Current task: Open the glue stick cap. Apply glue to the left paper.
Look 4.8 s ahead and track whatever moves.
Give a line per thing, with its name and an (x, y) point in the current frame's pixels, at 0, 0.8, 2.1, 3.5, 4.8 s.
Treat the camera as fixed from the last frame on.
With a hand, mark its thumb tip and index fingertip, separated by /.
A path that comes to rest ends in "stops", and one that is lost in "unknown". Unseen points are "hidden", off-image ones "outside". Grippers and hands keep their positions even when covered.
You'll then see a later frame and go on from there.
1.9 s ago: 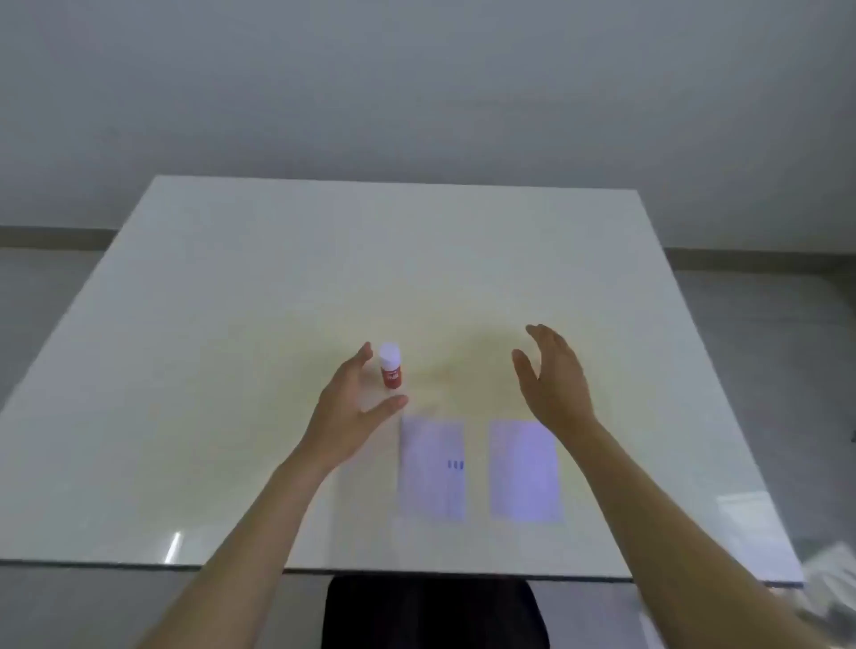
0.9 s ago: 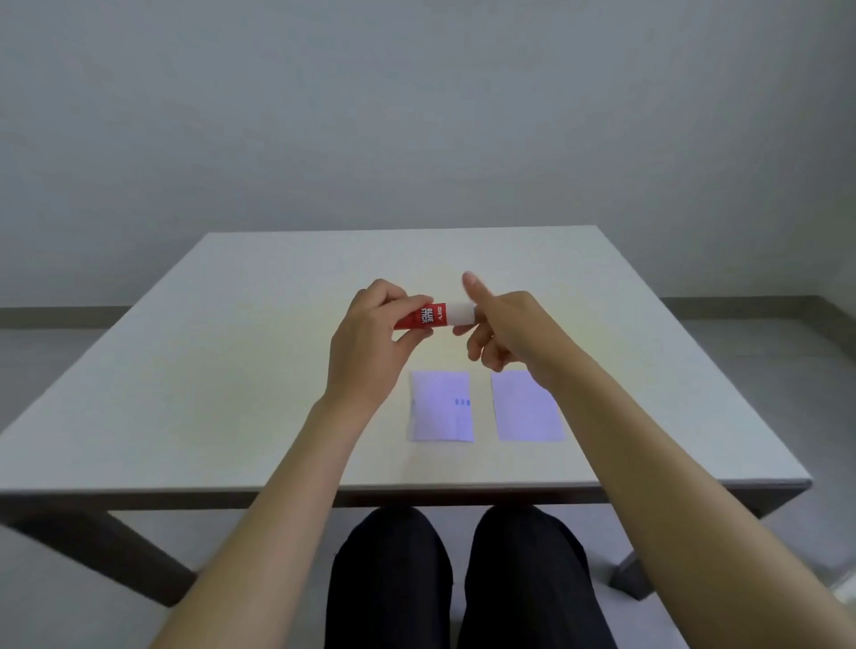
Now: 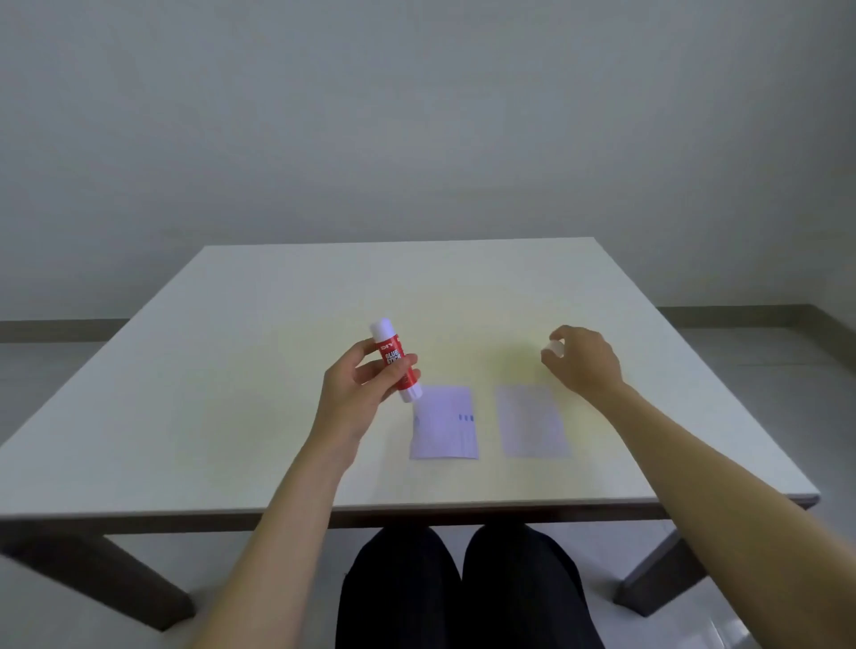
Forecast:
red glue stick: (396, 360) (448, 330) (440, 345) (462, 383) (481, 422)
left hand: (407, 360)/(400, 344) (459, 323)/(441, 323) (441, 337)/(443, 333) (432, 447)/(427, 382) (434, 450)/(424, 381)
right hand: (550, 353)/(555, 342) (478, 318)/(472, 373) (473, 336)/(463, 372) (445, 392)/(445, 389) (467, 437)/(464, 430)

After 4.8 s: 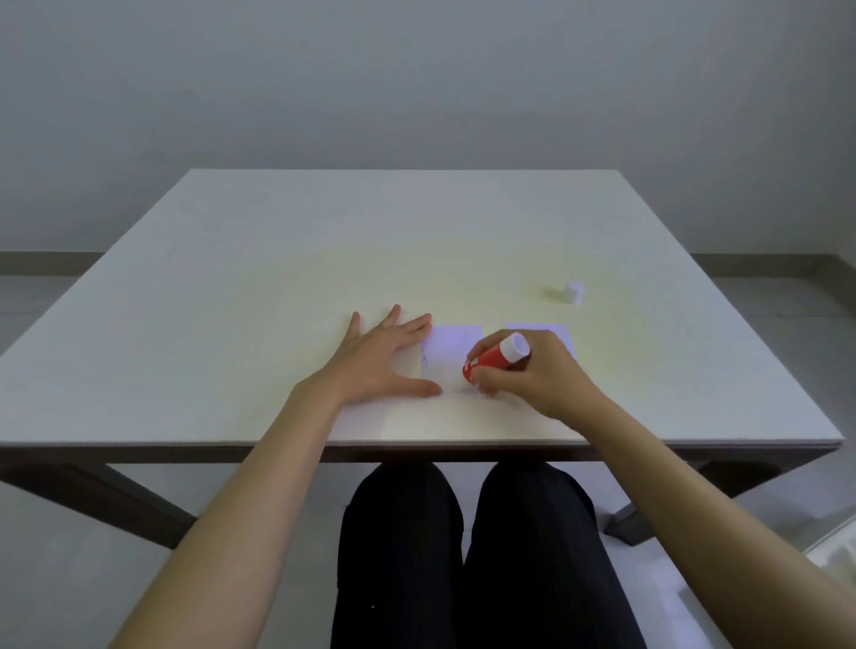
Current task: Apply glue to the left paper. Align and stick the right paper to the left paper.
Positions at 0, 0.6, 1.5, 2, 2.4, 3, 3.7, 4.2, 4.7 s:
red glue stick: (494, 360) (519, 361) (514, 301) (458, 309) (376, 262) (370, 275) stops
paper slip with printed text: (452, 360) (452, 360) (452, 360) (452, 360) (452, 360) (456, 357) (528, 312) (545, 328) (563, 354)
left hand: (441, 388)/(431, 318) (439, 386)/(432, 318) (442, 388)/(432, 315) (463, 306)/(463, 291) (380, 252)/(380, 275) (373, 266)/(373, 281) (488, 323)/(494, 332) (504, 324)/(496, 321) (523, 346)/(492, 328)
right hand: (478, 375)/(475, 368) (504, 373)/(500, 368) (501, 305)/(502, 302) (460, 305)/(450, 309) (441, 369)/(437, 365) (464, 432)/(446, 425) (578, 306)/(572, 313) (564, 340)/(567, 353) (579, 371)/(590, 383)

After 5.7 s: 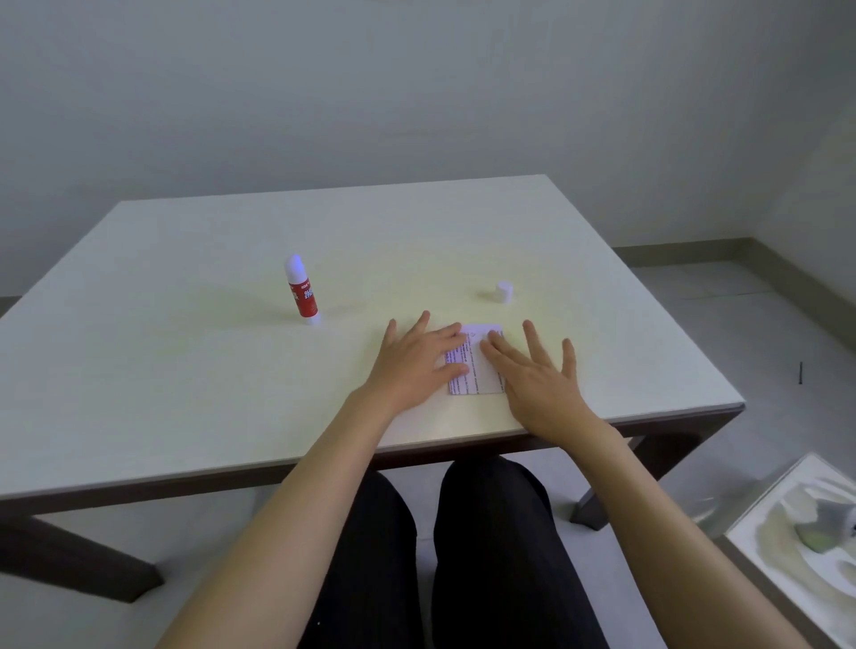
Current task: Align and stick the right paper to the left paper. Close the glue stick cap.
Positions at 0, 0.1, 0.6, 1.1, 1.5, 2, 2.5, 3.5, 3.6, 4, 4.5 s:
red glue stick: (302, 292) (302, 292) (302, 292) (302, 292) (302, 292) (302, 292) (302, 292) (302, 292) (302, 292) (356, 272) (392, 249)
paper slip with printed text: (476, 360) (471, 362) (417, 363) stops
left hand: (466, 360)/(468, 329) (464, 369)/(459, 329) (410, 394)/(398, 329) (410, 395)/(399, 326) (406, 393)/(398, 323) (410, 398)/(399, 324) (409, 401)/(399, 326) (316, 306)/(294, 291) (307, 298)/(274, 281) (357, 262)/(366, 266) (388, 243)/(399, 233)
right hand: (514, 372)/(484, 334) (500, 371)/(477, 335) (415, 392)/(407, 355) (398, 393)/(391, 350) (390, 391)/(385, 348) (407, 410)/(414, 352) (400, 423)/(393, 368) (406, 381)/(411, 318) (411, 365)/(417, 298) (411, 315)/(406, 295) (404, 300)/(419, 293)

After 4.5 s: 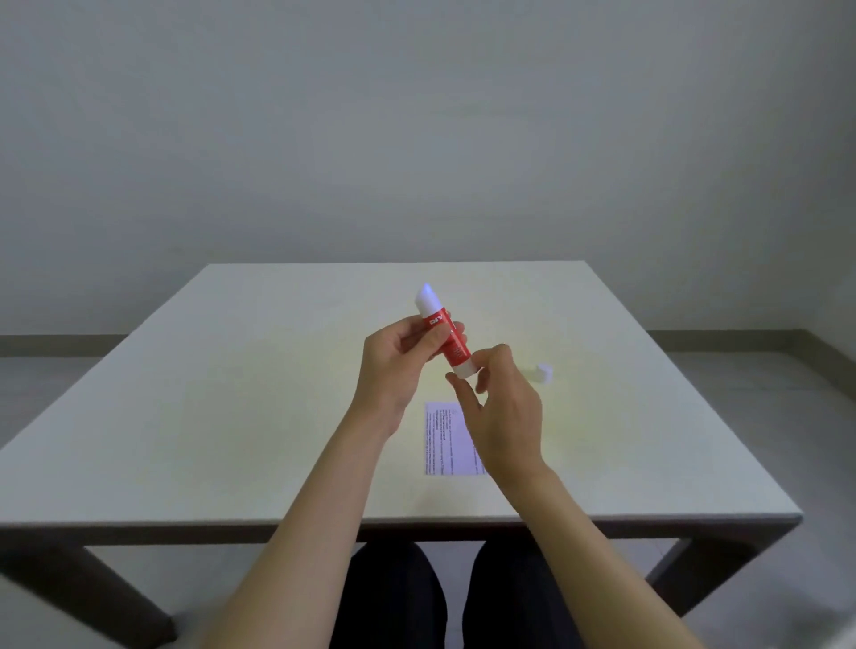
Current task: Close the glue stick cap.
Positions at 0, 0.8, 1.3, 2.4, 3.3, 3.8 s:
red glue stick: (447, 332) (418, 332) (383, 342) (404, 362) (399, 362) (380, 360)
white glue stick cap: (544, 373) (544, 373) hidden (429, 347) (410, 346) (379, 342)
left hand: (444, 327)/(455, 319) (415, 323)/(425, 318) (394, 330)/(386, 326) (420, 365)/(418, 356) (415, 372)/(392, 366) (395, 360)/(371, 363)
right hand: (453, 377)/(468, 373) (440, 351)/(426, 374) (472, 358)/(505, 311) (436, 346)/(430, 339) (440, 338)/(471, 386) (491, 360)/(496, 363)

